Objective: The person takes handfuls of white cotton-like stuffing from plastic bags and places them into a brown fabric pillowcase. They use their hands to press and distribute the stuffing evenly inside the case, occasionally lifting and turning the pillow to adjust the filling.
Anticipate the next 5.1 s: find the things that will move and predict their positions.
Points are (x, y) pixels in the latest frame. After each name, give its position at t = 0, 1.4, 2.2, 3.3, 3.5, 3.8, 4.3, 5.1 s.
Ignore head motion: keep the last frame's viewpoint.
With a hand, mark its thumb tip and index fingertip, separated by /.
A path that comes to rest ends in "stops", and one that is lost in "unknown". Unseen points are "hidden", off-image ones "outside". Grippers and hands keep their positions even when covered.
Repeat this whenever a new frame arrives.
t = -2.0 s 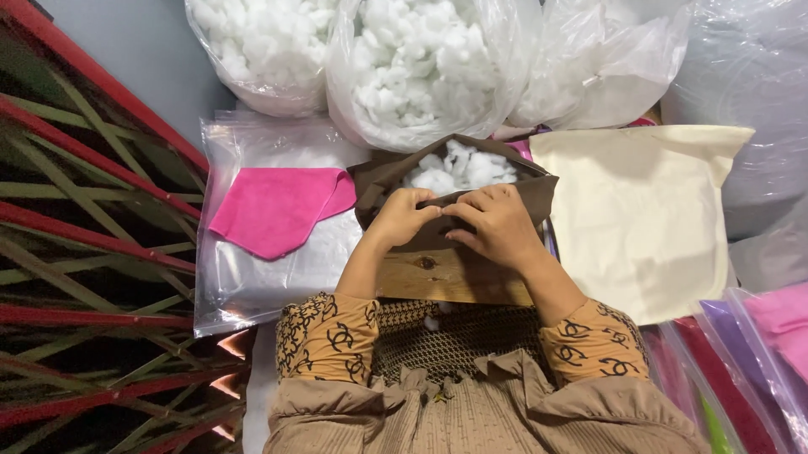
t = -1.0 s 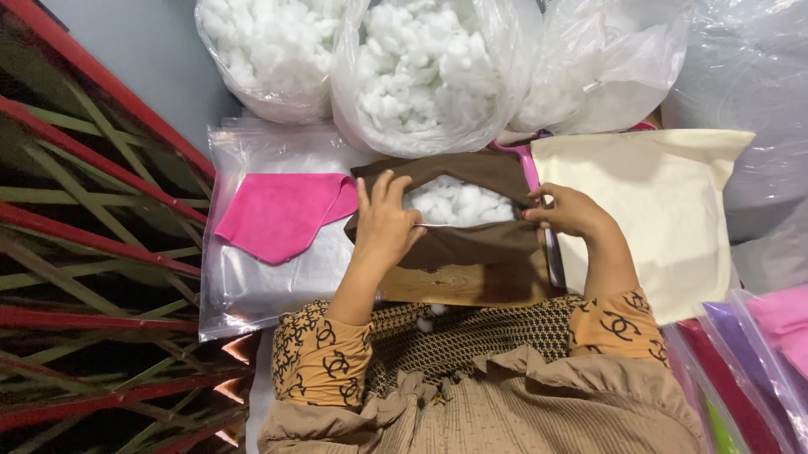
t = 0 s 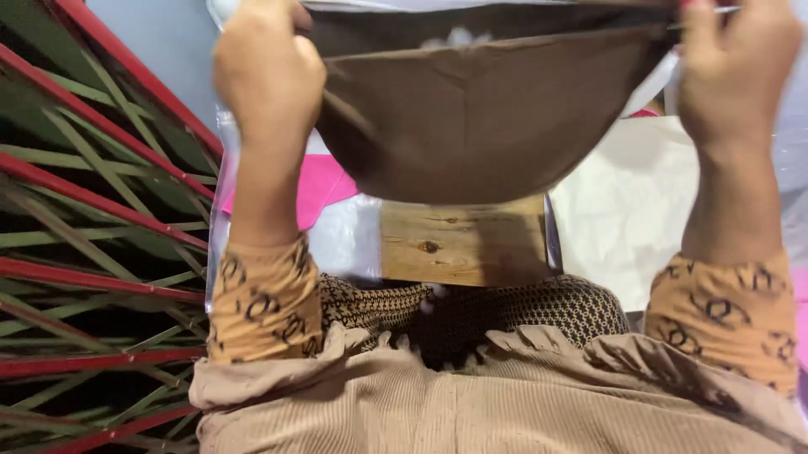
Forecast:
brown fabric pillowcase: (480, 101) (462, 168) (452, 182) (458, 155) (472, 100) (478, 123) (469, 131) (448, 191)
left hand: (281, 52)/(303, 25) (357, 171)/(374, 162) (379, 192)/(378, 175) (330, 119)/(348, 79) (330, 111)/(343, 65) (312, 130)/(335, 94) (318, 158)/(335, 115) (443, 180)/(439, 154)
right hand: outside/(709, 29) (568, 156)/(573, 143) (515, 186)/(510, 151) (599, 100)/(585, 65) (607, 100)/(623, 46) (638, 119)/(644, 69) (612, 144)/(602, 96) (514, 185)/(518, 137)

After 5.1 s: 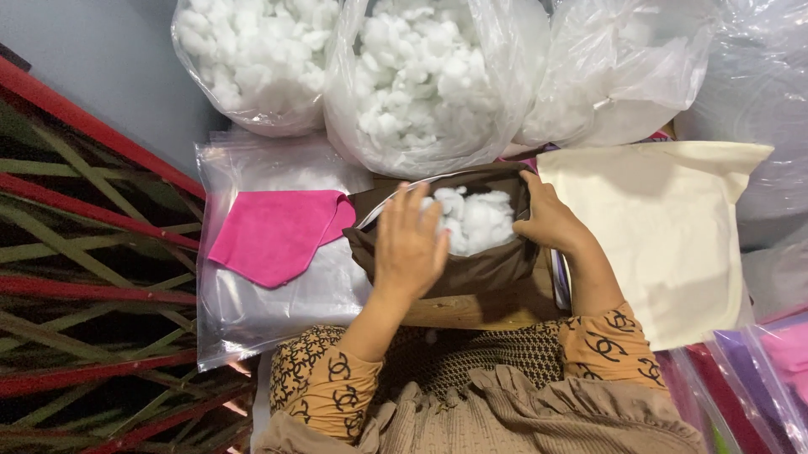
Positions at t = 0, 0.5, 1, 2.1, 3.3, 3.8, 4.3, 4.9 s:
handful of white stuffing: hidden hidden hidden hidden (435, 94) (443, 126) (455, 234) hidden
left hand: (444, 232)/(439, 206) (448, 231)/(443, 197) (449, 239)/(442, 206) (443, 247)/(437, 212) (409, 106)/(413, 104) (419, 117)/(429, 113) (430, 232)/(428, 201) (433, 247)/(429, 215)
right hand: (519, 228)/(522, 173) (450, 221)/(453, 183) (467, 216)/(472, 179) (449, 231)/(443, 198) (449, 115)/(448, 88) (476, 142)/(464, 119) (478, 224)/(472, 200) (451, 252)/(451, 216)

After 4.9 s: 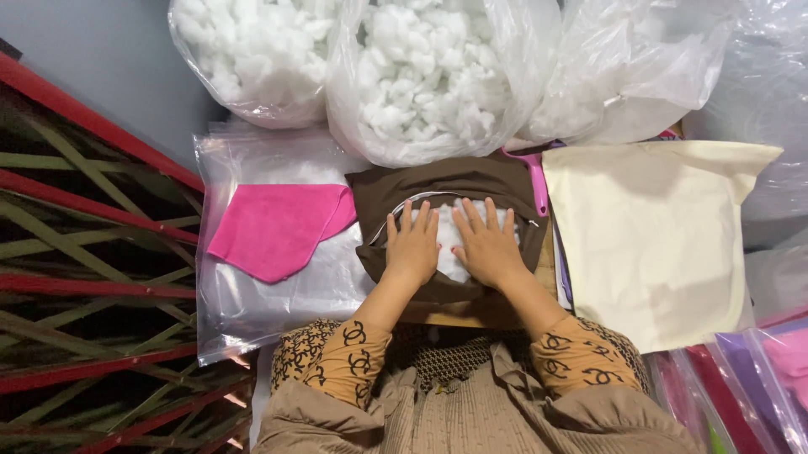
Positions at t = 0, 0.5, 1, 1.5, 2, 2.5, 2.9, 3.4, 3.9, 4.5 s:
handful of white stuffing: hidden hidden (445, 44) (459, 162) hidden hidden hidden hidden hidden hidden
handful of white stuffing: hidden hidden hidden hidden hidden hidden (452, 54) (446, 44) (436, 147) (467, 192)
left hand: (438, 246)/(434, 213) (437, 98)/(432, 50) (427, 48)/(425, 62) (435, 166)/(436, 168) (445, 244)/(445, 211) (448, 212)/(447, 179) (440, 75)/(445, 61) (431, 42)/(433, 39) (436, 154)/(431, 143) (457, 203)/(449, 199)
right hand: (456, 251)/(456, 214) (450, 105)/(445, 58) (461, 64)/(453, 60) (473, 200)/(458, 188) (457, 242)/(456, 208) (462, 228)/(449, 187) (454, 105)/(454, 61) (471, 46)/(465, 27) (449, 147)/(453, 120) (514, 167)/(511, 151)

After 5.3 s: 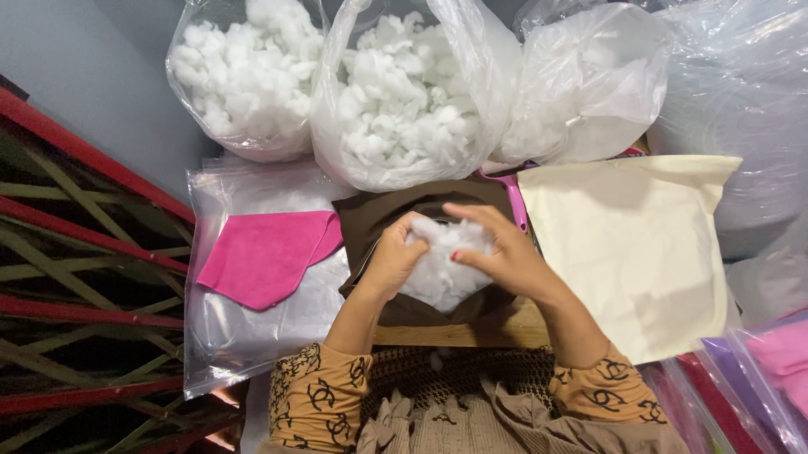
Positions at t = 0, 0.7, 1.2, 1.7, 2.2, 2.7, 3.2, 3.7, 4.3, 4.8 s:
left hand: (431, 242)/(434, 228) (410, 280)/(427, 250) (393, 269)/(409, 270) (422, 272)/(418, 270) (423, 262)/(409, 264) (402, 277)/(405, 269) (429, 267)/(424, 236) (432, 278)/(422, 238) (463, 274)/(459, 243) (409, 285)/(416, 250)
right hand: (450, 261)/(447, 208) (447, 274)/(435, 247) (483, 263)/(470, 243) (437, 281)/(430, 271) (484, 275)/(466, 242) (442, 288)/(431, 264) (440, 272)/(430, 242) (451, 277)/(440, 240) (475, 277)/(469, 256) (478, 257)/(478, 259)

